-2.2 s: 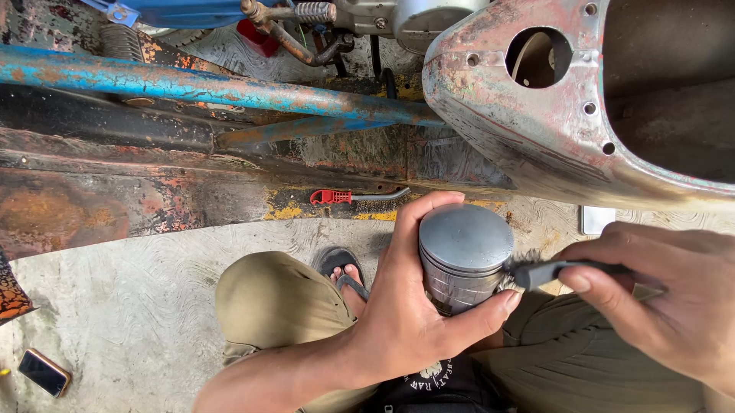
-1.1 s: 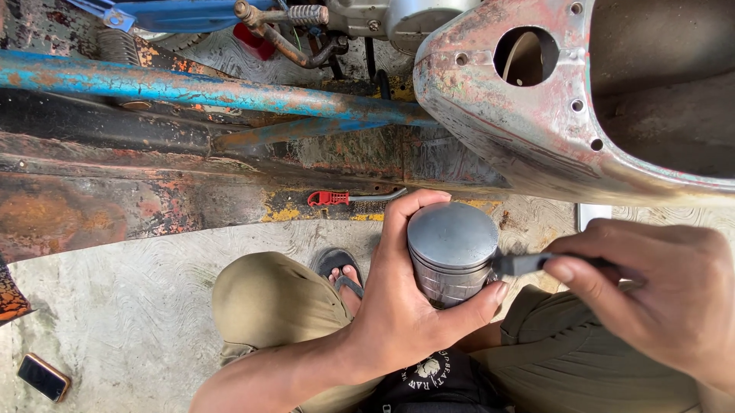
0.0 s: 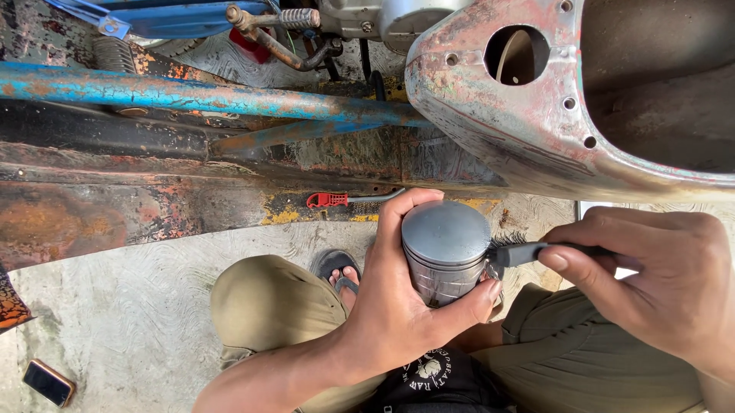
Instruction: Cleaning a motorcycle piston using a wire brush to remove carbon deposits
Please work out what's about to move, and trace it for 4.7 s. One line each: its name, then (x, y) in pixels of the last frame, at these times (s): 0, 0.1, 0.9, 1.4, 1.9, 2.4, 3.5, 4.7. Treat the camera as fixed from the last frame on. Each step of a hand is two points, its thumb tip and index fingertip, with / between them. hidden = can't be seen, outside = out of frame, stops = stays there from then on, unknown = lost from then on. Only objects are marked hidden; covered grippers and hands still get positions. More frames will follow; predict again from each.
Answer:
black-handled wire brush: (541, 251) (533, 268) (547, 245) (542, 256) (526, 271) (533, 253) (535, 243) (536, 240)
right hand: (548, 252)/(550, 248) (537, 271)/(535, 262) (554, 243)/(551, 251) (550, 256)/(549, 258) (536, 278)/(528, 272) (543, 254)/(545, 261) (542, 246)/(543, 252) (545, 243)/(548, 247)

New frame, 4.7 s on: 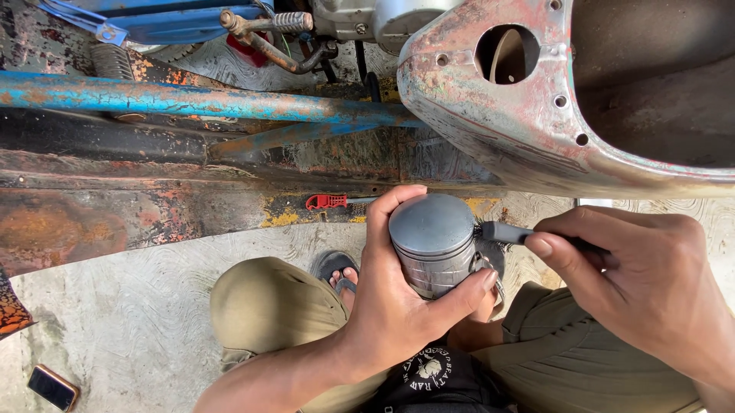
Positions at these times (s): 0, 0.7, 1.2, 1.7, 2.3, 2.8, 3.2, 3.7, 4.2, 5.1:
silver metal piston: (433, 243) (434, 242) (433, 243) (433, 247) (434, 245) (442, 237) (444, 235) (437, 243) (434, 241) (458, 239)
black-handled wire brush: (529, 237) (521, 249) (524, 232) (524, 231) (524, 233) (505, 262) (536, 239) (529, 247) (526, 248) (555, 242)
left hand: (487, 276)/(425, 196) (485, 277)/(427, 197) (483, 275)/(426, 198) (481, 276)/(427, 201) (480, 275)/(433, 202) (486, 279)/(429, 199) (474, 266)/(436, 197) (490, 274)/(450, 214) (486, 273)/(429, 195) (498, 276)/(449, 199)
right hand: (538, 240)/(542, 244) (534, 253)/(534, 256) (533, 236)/(535, 238) (530, 235)/(534, 238) (531, 237)/(533, 239) (508, 271)/(514, 266) (541, 240)/(543, 237) (530, 251)/(533, 245) (524, 257)/(531, 244) (562, 247)/(555, 236)

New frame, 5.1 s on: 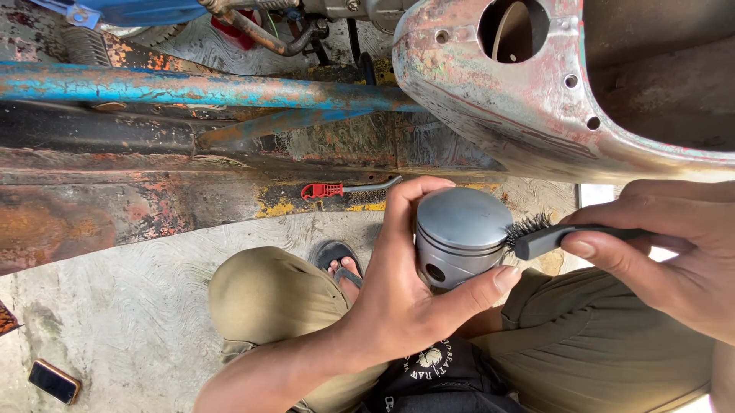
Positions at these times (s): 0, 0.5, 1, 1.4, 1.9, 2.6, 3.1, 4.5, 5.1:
silver metal piston: (462, 235) (451, 239) (452, 239) (451, 237) (454, 235) (451, 236) (447, 235) (461, 252) (462, 252)
black-handled wire brush: (564, 234) (546, 244) (535, 249) (535, 247) (540, 240) (543, 233) (546, 224) (551, 254) (541, 258)
left hand: (506, 275)/(451, 191) (500, 278)/(438, 199) (486, 284)/(437, 198) (485, 275)/(430, 194) (494, 271)/(432, 166) (494, 264)/(434, 177) (490, 262)/(424, 171) (496, 286)/(441, 194) (493, 286)/(451, 191)
right hand: (571, 239)/(563, 228) (548, 251)/(546, 236) (542, 259)/(543, 247) (541, 253)/(545, 248) (545, 245)/(552, 242) (550, 237)/(555, 228) (550, 226)/(557, 220) (550, 262)/(560, 255) (545, 265)/(549, 253)

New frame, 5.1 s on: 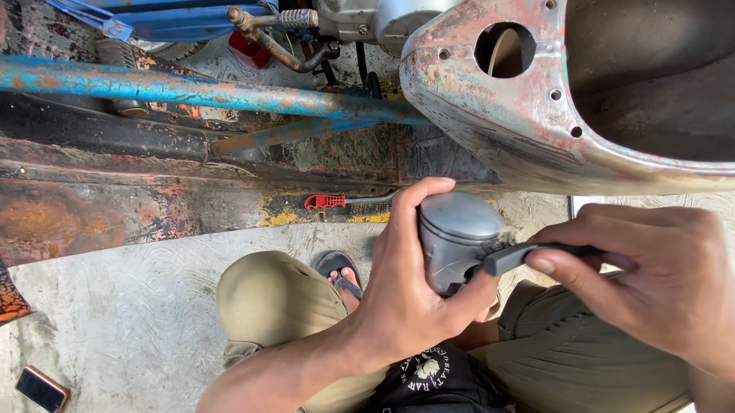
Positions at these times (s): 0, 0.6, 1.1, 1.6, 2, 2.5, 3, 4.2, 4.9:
silver metal piston: (458, 240) (455, 232) (455, 229) (447, 230) (452, 233) (453, 233) (449, 236) (470, 264) (480, 276)
black-handled wire brush: (531, 250) (530, 241) (529, 240) (535, 234) (531, 238) (530, 241) (537, 238) (515, 260) (520, 247)
left hand: (487, 271)/(449, 185) (483, 263)/(442, 177) (482, 260)/(441, 174) (484, 252)/(431, 176) (484, 259)/(435, 177) (484, 259)/(436, 179) (487, 263)/(434, 182) (494, 286)/(486, 224) (501, 292)/(495, 232)
right hand: (534, 256)/(538, 247) (531, 245)/(538, 241) (533, 245)/(537, 240) (538, 236)/(546, 233) (534, 244)/(537, 241) (534, 245)/(537, 244) (540, 241)/(546, 237) (532, 266)/(533, 254) (528, 260)/(534, 241)

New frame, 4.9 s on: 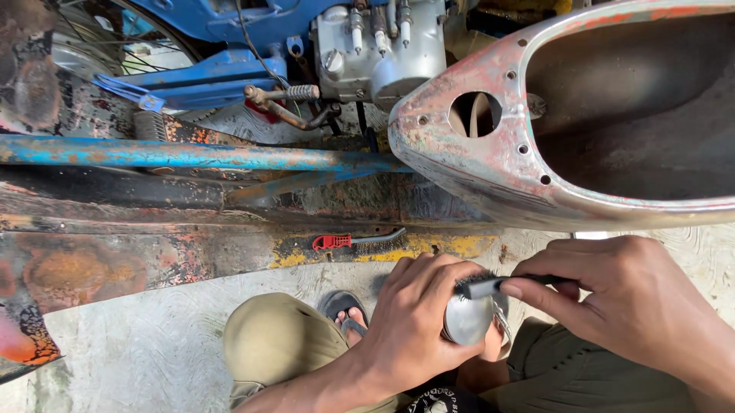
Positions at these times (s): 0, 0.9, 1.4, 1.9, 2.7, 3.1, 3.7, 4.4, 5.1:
silver metal piston: (467, 312) (467, 310) (466, 310) (464, 309) (456, 304) (446, 302) stops
black-handled wire brush: (504, 283) (499, 309) (494, 324) (494, 304) (499, 298) (502, 305) (504, 300) (502, 325) (506, 318)
left hand: (489, 327)/(478, 271) (482, 330)/(479, 279) (488, 340)/(477, 279) (475, 328)/(474, 277) (475, 329)/(463, 268) (480, 328)/(455, 261) stops
right hand: (512, 296)/(518, 277) (500, 323)/(504, 311) (493, 339)/(497, 329) (495, 315)/(503, 303) (506, 312)/(506, 295) (506, 318)/(503, 303) (509, 314)/(507, 300) (504, 341)/(501, 325) (512, 329)/(506, 317)

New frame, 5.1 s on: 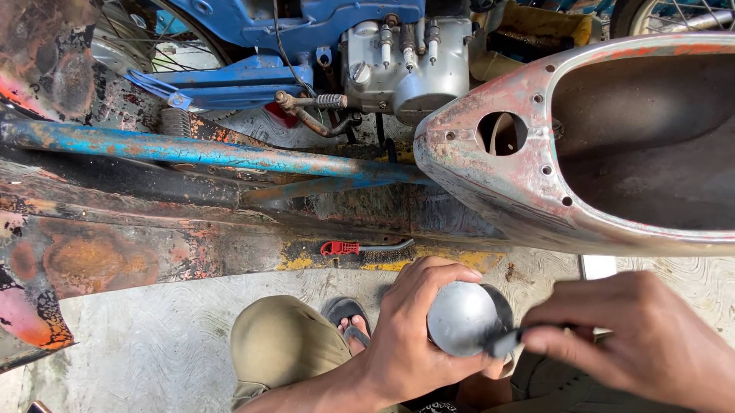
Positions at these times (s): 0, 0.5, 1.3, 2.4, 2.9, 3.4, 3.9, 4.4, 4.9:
black-handled wire brush: (523, 335) (524, 324) (526, 325) (521, 330) (529, 299) (521, 341) (525, 307) (522, 327) (523, 317)
left hand: (509, 355)/(475, 277) (502, 352)/(473, 276) (499, 347)/(474, 278) (503, 356)/(474, 276) (501, 340)/(473, 277) (498, 340)/(472, 276) (499, 340)/(470, 273) (509, 353)/(476, 277) (498, 336)/(474, 273)
right hand: (529, 347)/(522, 334) (530, 338)/(523, 327) (534, 336)/(526, 325) (527, 343)/(518, 333) (534, 309)/(538, 306) (524, 355)/(524, 345) (531, 321)/(533, 308) (528, 339)/(522, 330) (526, 326)/(529, 322)

